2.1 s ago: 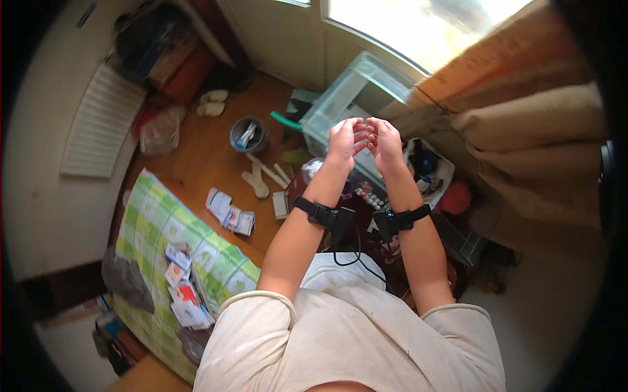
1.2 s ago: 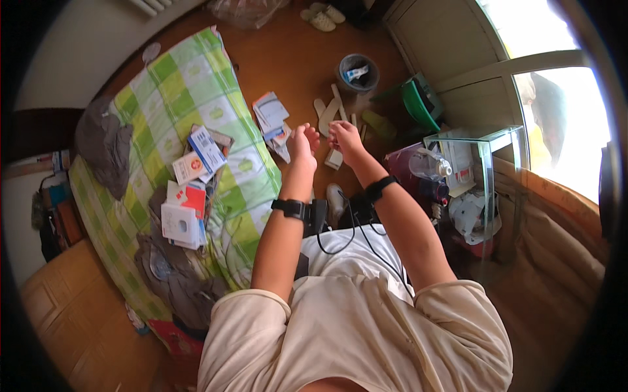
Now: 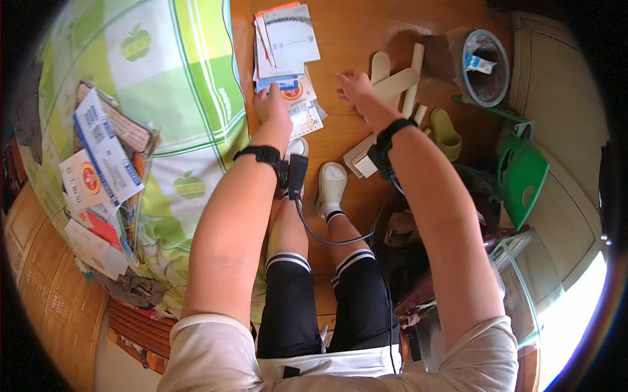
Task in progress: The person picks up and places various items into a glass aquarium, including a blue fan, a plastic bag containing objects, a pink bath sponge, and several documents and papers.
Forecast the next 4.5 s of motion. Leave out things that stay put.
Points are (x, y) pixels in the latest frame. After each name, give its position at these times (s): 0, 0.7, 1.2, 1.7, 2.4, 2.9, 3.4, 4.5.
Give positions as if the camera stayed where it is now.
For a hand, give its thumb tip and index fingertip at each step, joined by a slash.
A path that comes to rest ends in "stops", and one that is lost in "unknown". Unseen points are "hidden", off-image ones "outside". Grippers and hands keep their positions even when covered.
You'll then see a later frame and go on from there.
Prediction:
stack of white and orange booklets: (286, 39) (286, 39) (302, 46) (329, 73) (475, 130) hidden hidden (500, 362)
left hand: (276, 82)/(268, 87) (277, 49)/(262, 52) (288, 54)/(279, 51) (313, 82)/(303, 73) (421, 152)/(413, 116) unknown
right hand: (336, 76)/(343, 75) (300, 50)/(313, 46) (316, 59)/(324, 54) (339, 91)/(349, 91) (484, 163)/(484, 133) unknown

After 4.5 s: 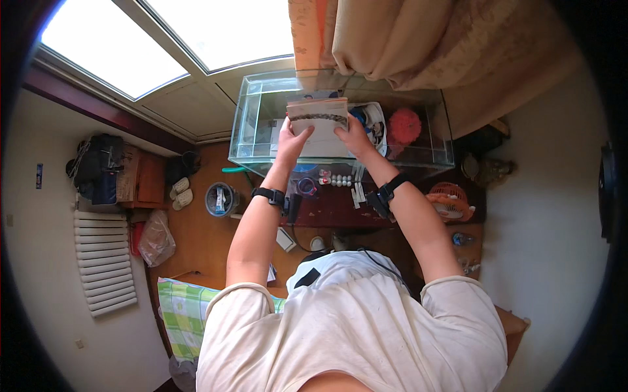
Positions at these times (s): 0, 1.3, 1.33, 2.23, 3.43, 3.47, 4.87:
stack of white and orange booklets: (318, 123) (305, 115) (304, 116) (297, 135) (289, 139) stops
left hand: (312, 127)/(306, 115) (297, 118)/(295, 117) (297, 119)/(295, 118) (290, 141)/(293, 145) (295, 101)/(299, 103) (292, 100)/(296, 103) (214, 279)/(216, 278)
right hand: (334, 128)/(332, 116) (328, 109)/(324, 109) (327, 111)/(323, 110) (313, 134)/(311, 131) (309, 100)/(307, 104) (307, 98)/(304, 102) (212, 259)/(214, 258)

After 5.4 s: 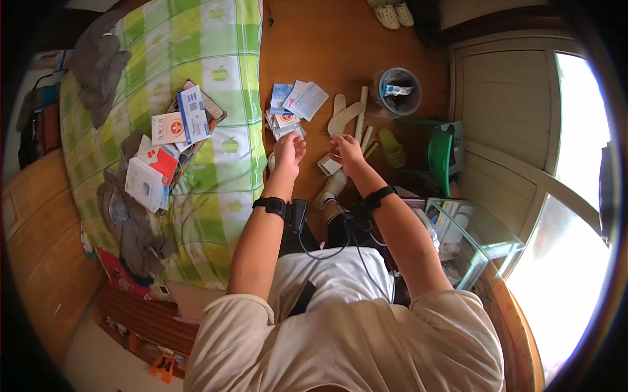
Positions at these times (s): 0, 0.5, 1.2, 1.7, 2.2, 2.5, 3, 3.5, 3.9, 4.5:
bundle of Haier papers and manuals: (306, 100) (306, 100) (309, 94) (310, 91) (306, 91) (304, 94) (315, 107) (307, 121) (292, 108) (281, 102)
left hand: (294, 133)/(295, 133) (284, 110)/(281, 111) (297, 99)/(291, 96) (293, 98)/(290, 95) (293, 97)/(290, 92) (293, 95)/(287, 91) (304, 112)/(303, 110) (295, 124)/(291, 118) (279, 113)/(273, 108) (278, 107)/(269, 107)
right hand: (335, 135)/(334, 138) (317, 117)/(318, 121) (301, 108)/(309, 111) (305, 102)/(317, 89) (302, 112)/(305, 99) (303, 113)/(306, 103) (318, 109)/(320, 112) (309, 127)/(311, 126) (299, 110)/(303, 112) (287, 102)/(291, 99)

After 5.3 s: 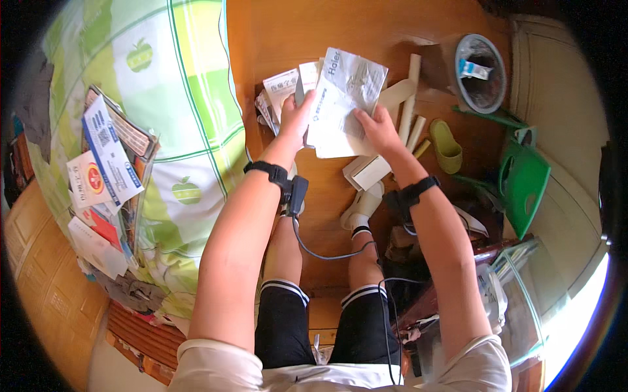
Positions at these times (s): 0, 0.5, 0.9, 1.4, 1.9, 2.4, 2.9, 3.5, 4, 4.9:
bundle of Haier papers and manuals: (343, 103) (472, 156) hidden hidden hidden hidden outside outside (526, 333) (513, 251)
left hand: (313, 93)/(310, 95) (455, 152)/(452, 124) unknown
right hand: (358, 111)/(357, 105) (492, 181)/(496, 152) unknown

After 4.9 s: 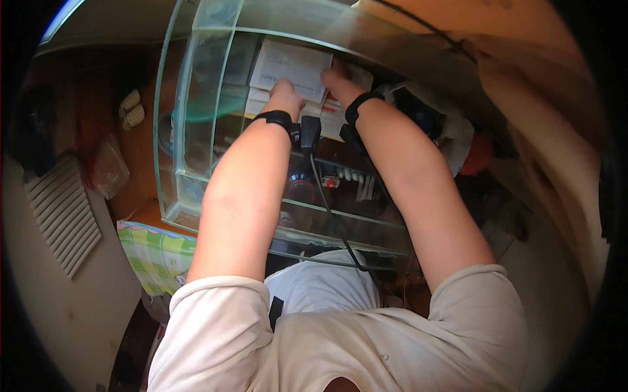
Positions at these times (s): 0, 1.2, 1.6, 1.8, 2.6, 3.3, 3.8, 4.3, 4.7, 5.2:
bundle of Haier papers and manuals: (291, 71) (311, 92) stops
red-emblem booklet with envelopes: (223, 212) (223, 212) (223, 212) (223, 212) (223, 212) (221, 201) (221, 199) (221, 202) (219, 208) (184, 242)
left hand: (290, 85)/(294, 86) (258, 106)/(272, 98) (157, 240)/(161, 232) (172, 253)/(173, 250) (223, 240)/(227, 236) (223, 215)/(225, 215) (221, 210)/(223, 211) (221, 210)/(225, 209) (218, 216)/(223, 213) (178, 252)/(178, 242)
right hand: (323, 72)/(325, 67) (308, 74)/(302, 74) (159, 238)/(159, 223) (171, 251)/(171, 243) (217, 218)/(222, 213) (219, 199)/(223, 187) (221, 200)/(222, 190) (220, 200)/(223, 192) (220, 205)/(221, 197) (185, 240)/(186, 227)

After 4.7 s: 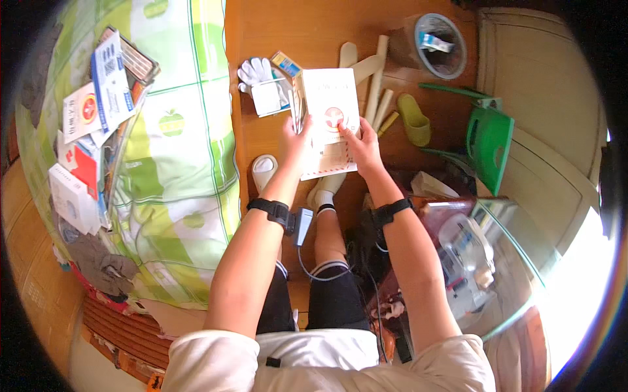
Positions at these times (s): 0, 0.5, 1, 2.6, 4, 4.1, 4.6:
red-emblem booklet with envelopes: (329, 120) (453, 172) hidden hidden (494, 390) outside outside
left hand: (307, 116)/(300, 118) (454, 168)/(433, 129) unknown
right hand: (339, 125)/(342, 117) (474, 196)/(460, 164) unknown

